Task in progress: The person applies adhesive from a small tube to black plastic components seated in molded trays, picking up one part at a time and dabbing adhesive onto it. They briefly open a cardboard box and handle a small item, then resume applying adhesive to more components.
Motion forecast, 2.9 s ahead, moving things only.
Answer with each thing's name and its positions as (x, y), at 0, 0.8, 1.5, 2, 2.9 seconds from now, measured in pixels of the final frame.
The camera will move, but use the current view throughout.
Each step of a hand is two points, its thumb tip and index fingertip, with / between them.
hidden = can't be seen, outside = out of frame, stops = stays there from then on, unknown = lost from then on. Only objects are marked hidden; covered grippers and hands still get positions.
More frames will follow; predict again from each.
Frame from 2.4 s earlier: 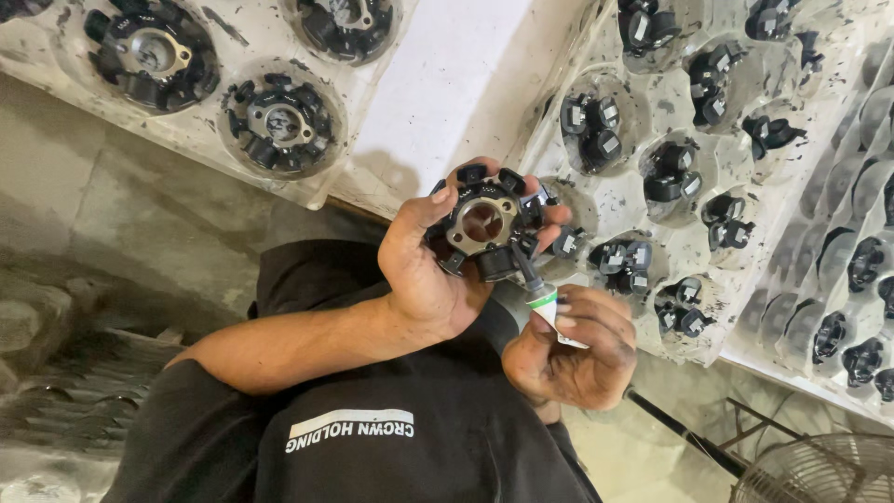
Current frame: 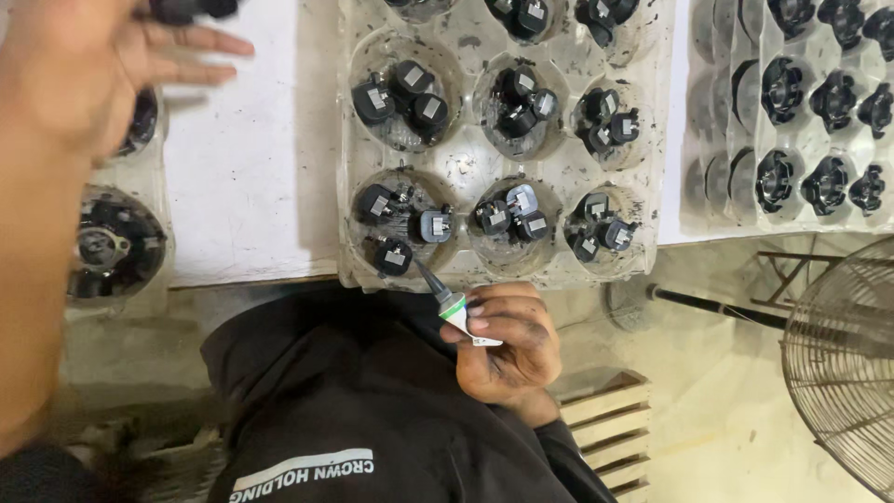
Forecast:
small white and green adhesive tube: (454, 310) (426, 328) (424, 320) (422, 324) (434, 310)
black ring-shaped stator: (189, 6) (312, 280) (319, 273) (313, 274) (333, 264)
left hand: outside (282, 314)/(317, 242) (309, 291)/(340, 236) (259, 275)/(309, 228) (279, 245)/(324, 222)
right hand: (449, 317)/(480, 326) (430, 330)/(451, 340) (442, 328)/(445, 327) (431, 325)/(444, 332) (434, 306)/(467, 322)

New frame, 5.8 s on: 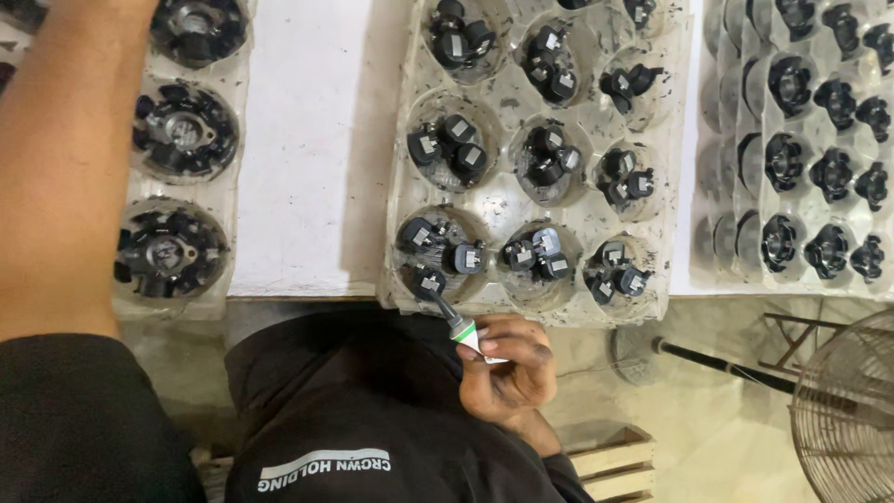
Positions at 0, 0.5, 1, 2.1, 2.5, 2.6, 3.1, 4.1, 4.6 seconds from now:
small white and green adhesive tube: (465, 333) (441, 329) (458, 329) (467, 335) (462, 370) (459, 368) (462, 366) (458, 355) (455, 358)
black ring-shaped stator: hidden hidden (109, 52) (349, 294) (362, 347) (366, 346) (370, 338) (375, 302) (376, 301)
right hand: (465, 335)/(493, 345) (437, 322)/(465, 339) (453, 329)/(485, 338) (463, 339)/(494, 333) (461, 363)/(487, 376) (464, 360)/(484, 374) (476, 360)/(483, 375) (459, 347)/(484, 367) (452, 352)/(481, 366)

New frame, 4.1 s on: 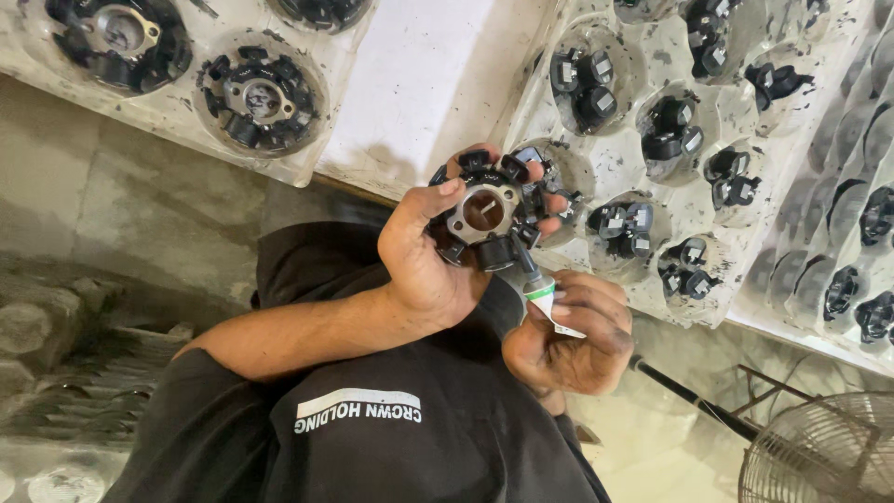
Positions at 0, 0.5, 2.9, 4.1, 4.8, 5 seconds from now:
small white and green adhesive tube: (541, 293) (537, 295) (579, 260) (547, 296) (546, 293) (543, 285)
left hand: (448, 186)/(495, 161) (443, 181)/(496, 163) outside (450, 169)/(510, 169) (453, 168)/(507, 172) (455, 163)/(506, 169)
right hand: (543, 287)/(567, 312) (537, 288)/(564, 310) (578, 269)/(602, 273) (543, 290)/(565, 328) (543, 287)/(568, 317) (541, 283)/(573, 310)

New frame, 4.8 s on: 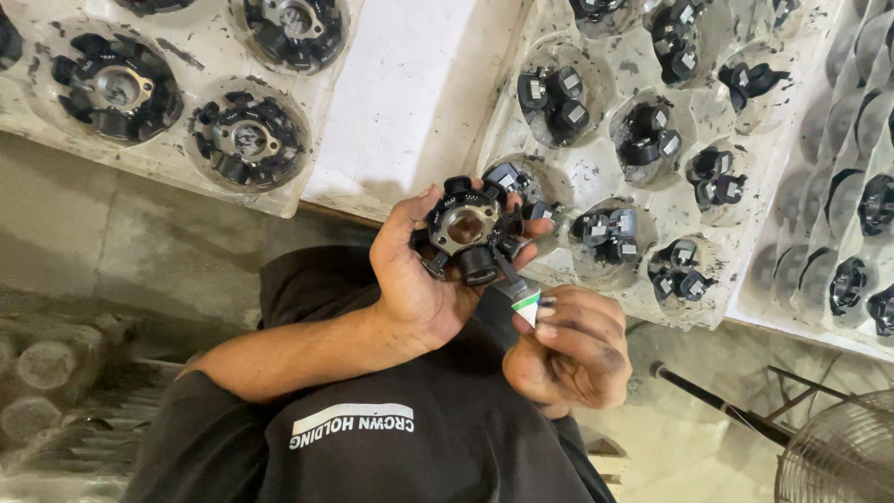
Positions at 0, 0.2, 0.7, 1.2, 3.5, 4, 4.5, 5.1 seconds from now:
small white and green adhesive tube: (527, 303) (523, 295) (524, 327) (518, 317) (565, 268) (533, 262) (527, 251) (511, 261)
black ring-shaped stator: (468, 228) (467, 225) (459, 239) (460, 254) hidden hidden hidden hidden
left hand: (429, 189)/(481, 189) (430, 184)/(480, 186) (461, 273)/(480, 200) (467, 281)/(498, 214) unknown
right hand: (525, 298)/(549, 326) (521, 294)/(552, 318) (527, 336)/(557, 346) (526, 315)/(540, 332) (564, 271)/(590, 289) (526, 259)/(560, 277) (514, 249)/(551, 268) (506, 252)/(538, 279)

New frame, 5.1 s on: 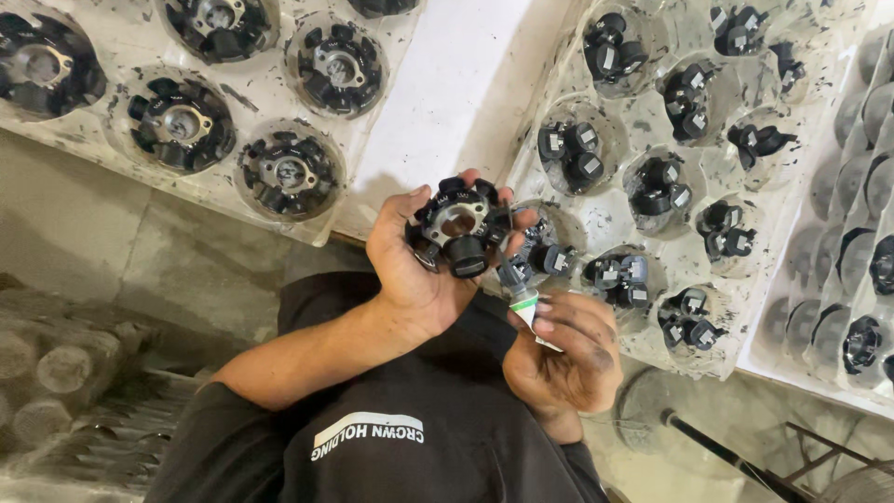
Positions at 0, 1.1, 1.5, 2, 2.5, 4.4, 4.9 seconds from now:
small white and green adhesive tube: (524, 305) (519, 309) (545, 339) (524, 359) (524, 354) (546, 313) (539, 304)
black ring-shaped stator: (460, 224) (465, 239) (459, 222) (472, 284) (479, 288) hidden hidden
left hand: (419, 189)/(472, 178) (429, 204)/(482, 192) (431, 195)/(478, 139) (464, 314)/(509, 252) (471, 313)/(516, 252) unknown
right hand: (519, 295)/(549, 324) (521, 303)/(544, 322) (533, 329)/(572, 334) (527, 363)/(550, 370) (527, 354)/(545, 363) (533, 311)/(572, 322) (525, 297)/(565, 281)

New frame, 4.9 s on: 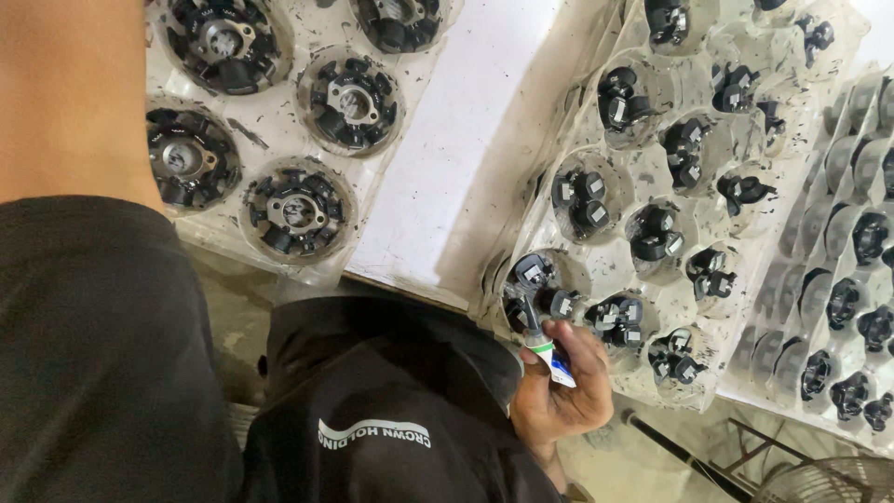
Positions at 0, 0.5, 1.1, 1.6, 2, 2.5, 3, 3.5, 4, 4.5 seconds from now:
small white and green adhesive tube: (542, 349) (544, 343) (542, 388) (525, 382) (518, 376) (518, 370) (540, 426) (528, 421) stops
black ring-shaped stator: hidden hidden (475, 279) (487, 301) (483, 299) (476, 291) (486, 337) (505, 405) (501, 387) (497, 359)
right hand: (528, 340)/(568, 328) (543, 342)/(561, 347) (532, 382)/(561, 410) (523, 370)/(541, 400) (524, 373)/(533, 393) (520, 372)/(543, 390) (530, 427)/(563, 437) (522, 420)/(552, 440) stops

